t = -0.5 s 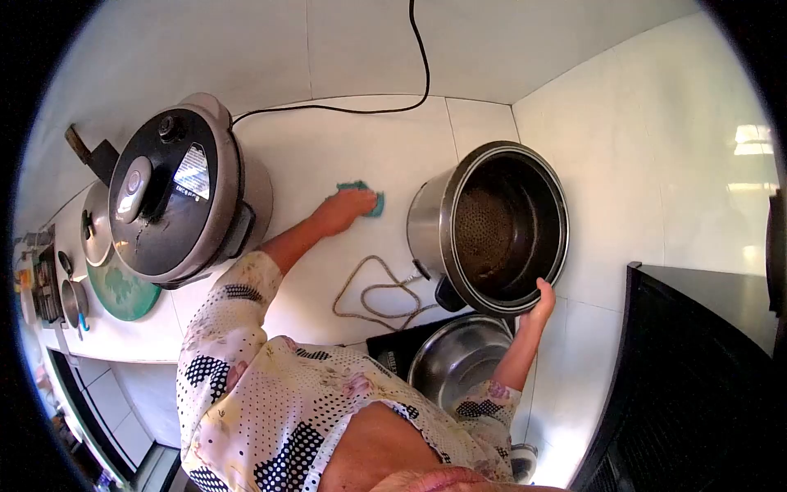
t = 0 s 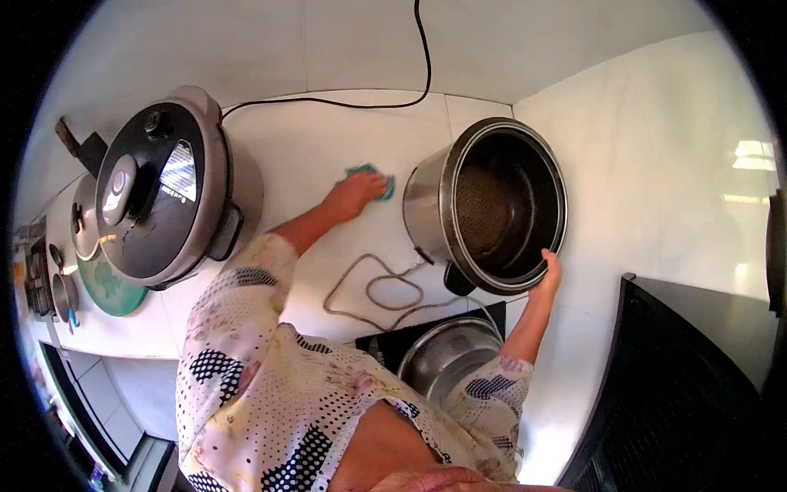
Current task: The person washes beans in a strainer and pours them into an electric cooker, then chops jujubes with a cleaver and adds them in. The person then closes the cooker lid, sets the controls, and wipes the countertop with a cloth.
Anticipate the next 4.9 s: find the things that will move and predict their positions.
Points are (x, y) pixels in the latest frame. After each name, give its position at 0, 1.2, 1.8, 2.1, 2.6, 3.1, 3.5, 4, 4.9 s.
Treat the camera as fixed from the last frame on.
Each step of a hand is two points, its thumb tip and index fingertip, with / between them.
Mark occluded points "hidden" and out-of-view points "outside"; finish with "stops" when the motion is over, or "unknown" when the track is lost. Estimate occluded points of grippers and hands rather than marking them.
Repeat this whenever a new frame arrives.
teal cleaning cloth: (373, 182) (293, 202) (320, 258) (337, 185) (345, 73) (317, 81) (292, 94) (293, 89) (396, 114)
open steel electric cooker with dark inner pot: (489, 207) (489, 147) stops
beige power cord: (387, 293) (391, 260) (411, 260) stops
left hand: (375, 196)/(386, 189) (296, 229)/(302, 207) (316, 303)/(323, 280) (217, 289)/(220, 276) (220, 292)/(222, 274) (221, 297)/(221, 278) (219, 298)/(219, 281) (219, 298)/(216, 291) (217, 296)/(218, 275)
right hand: (546, 250)/(541, 246) (551, 182)/(542, 180) (337, 254)/(333, 246) (351, 169)/(341, 171) (323, 74)/(336, 69) (303, 71)/(320, 74) (290, 90)/(302, 88) (277, 98)/(280, 91) (374, 120)/(388, 111)

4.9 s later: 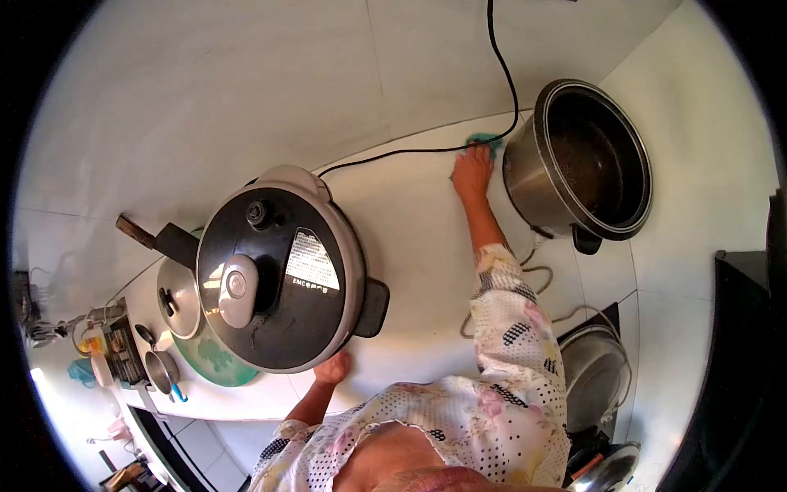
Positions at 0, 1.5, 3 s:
teal cleaning cloth: (482, 145) (411, 169) (524, 314)
right hand: (462, 156)/(473, 144) (414, 161)/(417, 151) (524, 328)/(520, 315)

